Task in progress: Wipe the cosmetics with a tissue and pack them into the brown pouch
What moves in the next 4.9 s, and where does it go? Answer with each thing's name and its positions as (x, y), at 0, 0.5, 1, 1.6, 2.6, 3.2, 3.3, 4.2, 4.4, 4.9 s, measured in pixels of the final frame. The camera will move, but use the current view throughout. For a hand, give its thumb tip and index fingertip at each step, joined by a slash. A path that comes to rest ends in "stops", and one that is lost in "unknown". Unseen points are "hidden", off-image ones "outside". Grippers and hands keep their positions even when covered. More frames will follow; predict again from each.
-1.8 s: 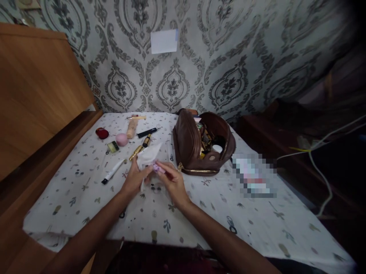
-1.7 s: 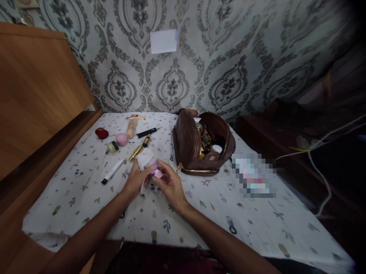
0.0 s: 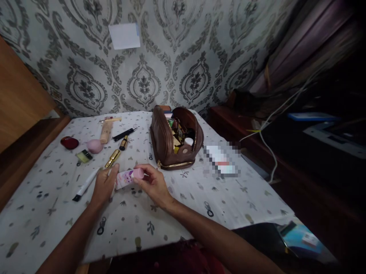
white tissue: (113, 185) (108, 180) (134, 178) hidden (123, 184) (129, 167) (129, 165) hidden hidden (128, 154)
small pink and purple cream tube: (128, 177) (123, 177) (138, 176) (127, 171) (129, 165) (135, 164) stops
small amber bottle with gold cap: (124, 143) (124, 143) (124, 143) (124, 143) (124, 143) (124, 143) (124, 143) (124, 143) (124, 142) (132, 150)
left hand: (120, 165)/(112, 180) (102, 159)/(107, 174) (134, 177)/(137, 171) unknown
right hand: (132, 179)/(133, 169) (133, 178)/(135, 173) (133, 179)/(136, 175) (131, 181)/(140, 174) (131, 175)/(137, 181) (143, 179)/(145, 182) (149, 181)/(150, 185) (161, 202)/(156, 205) (162, 199)/(156, 203) (164, 185)/(157, 185)

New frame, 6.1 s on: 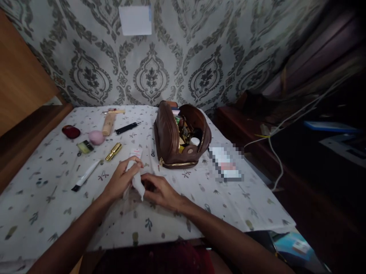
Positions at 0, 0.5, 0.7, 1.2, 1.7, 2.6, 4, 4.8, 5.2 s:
white tissue: (137, 181) (146, 176) (145, 175) (133, 168) (143, 172) (172, 167) (174, 179) (171, 179) (186, 165)
small amber bottle with gold cap: (144, 184) (156, 169) (156, 169) (152, 168) (154, 174) (186, 167) (193, 180) (193, 177) (225, 128)
left hand: (143, 162)/(141, 169) (150, 168)/(153, 163) (150, 168)/(152, 168) (134, 156)/(136, 154) (150, 176)/(143, 162) (178, 167)/(177, 156) (187, 183)/(180, 177) (182, 180)/(177, 175) (176, 168)/(187, 146)
right hand: (138, 194)/(136, 184) (144, 180)/(150, 173) (147, 178)/(148, 167) (152, 170)/(154, 166) (156, 165)/(157, 175) (197, 159)/(192, 165) (204, 172)/(199, 179) (204, 174)/(201, 176) (235, 127)/(232, 127)

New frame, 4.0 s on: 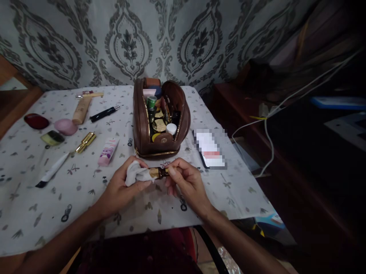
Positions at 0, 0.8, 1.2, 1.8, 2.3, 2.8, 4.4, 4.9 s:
white tissue: (137, 174) (132, 174) (154, 157) (148, 160) (145, 162) (142, 165) hidden hidden
small amber bottle with gold cap: (161, 173) (160, 170) (192, 109) (175, 117) (157, 122) (153, 129) stops
left hand: (150, 179)/(146, 171) (145, 175)/(142, 168) (144, 160)/(156, 134) (134, 157)/(155, 145) (128, 160)/(153, 143) (121, 164)/(150, 143) (132, 166)/(148, 153) (139, 169)/(146, 155)
right hand: (168, 166)/(167, 172) (166, 169)/(167, 169) (202, 108)/(201, 108) (180, 124)/(173, 111) (156, 125)/(163, 121) (155, 131)/(155, 132) (169, 100)/(164, 107) (158, 118)/(159, 117)

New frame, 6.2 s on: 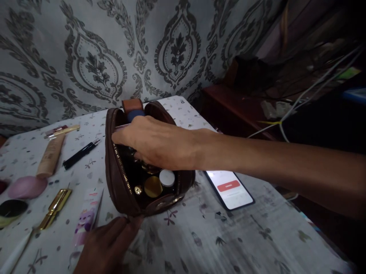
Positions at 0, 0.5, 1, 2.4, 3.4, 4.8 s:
white tissue: hidden hidden hidden hidden (30, 230) outside
black tube with silver pump: (81, 155) (81, 155) (81, 155) (81, 155) (51, 234) outside
green-capped bottle: (128, 152) (126, 163) (126, 163) (126, 163) hidden hidden
wide pale pink tube: (121, 128) (123, 128) (126, 145) stops
right hand: (132, 147)/(127, 154) (140, 127)/(126, 131) (136, 140)/(132, 142) (140, 129)/(138, 135) outside outside

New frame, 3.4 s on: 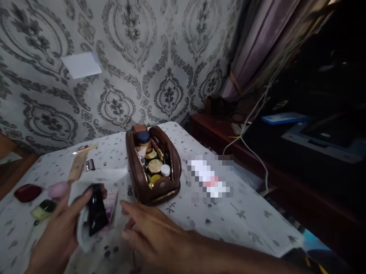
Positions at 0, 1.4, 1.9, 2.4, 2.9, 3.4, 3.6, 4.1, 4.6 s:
white tissue: (89, 196) (56, 220) (46, 232) (86, 239) (79, 218) (97, 250) (83, 254) (100, 252) hidden
black tube with silver pump: (96, 204) (71, 257) (74, 249) (92, 221) (88, 262) (109, 260) outside outside (75, 271)
left hand: (93, 186)/(99, 182) (43, 219)/(52, 214) (38, 233)/(73, 222) (93, 240)/(107, 226) (85, 237)/(91, 225) (85, 272)/(89, 261) (66, 272)/(78, 251) outside/(90, 254) unknown
right hand: (122, 236)/(115, 218) outside/(92, 269) (85, 258)/(94, 259) (96, 245)/(104, 242) outside outside/(92, 269) outside (89, 268)/(100, 256) outside/(83, 262)

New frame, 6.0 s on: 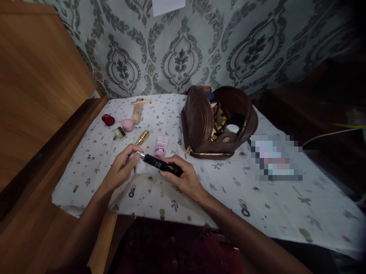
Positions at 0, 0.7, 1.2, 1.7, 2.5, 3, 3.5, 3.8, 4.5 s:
white tissue: (137, 167) (129, 173) (132, 174) (134, 170) (134, 168) (134, 169) (125, 175) (129, 173) hidden
black tube with silver pump: (160, 164) (162, 162) (161, 165) (162, 164) (165, 161) (165, 159) (165, 160) (167, 158) (240, 144)
left hand: (140, 153)/(142, 153) (135, 155)/(139, 147) (136, 148)/(138, 162) (139, 150)/(144, 152) (144, 144)/(143, 148) (147, 152)/(148, 141) (147, 150)/(148, 146) (150, 152)/(149, 150) (205, 136)/(202, 134)
right hand: (160, 171)/(159, 163) (163, 169)/(162, 161) (162, 171)/(160, 162) (162, 170)/(160, 162) (164, 167)/(163, 159) (166, 165)/(164, 159) (166, 166)/(163, 160) (169, 164)/(166, 158) (277, 142)/(248, 137)

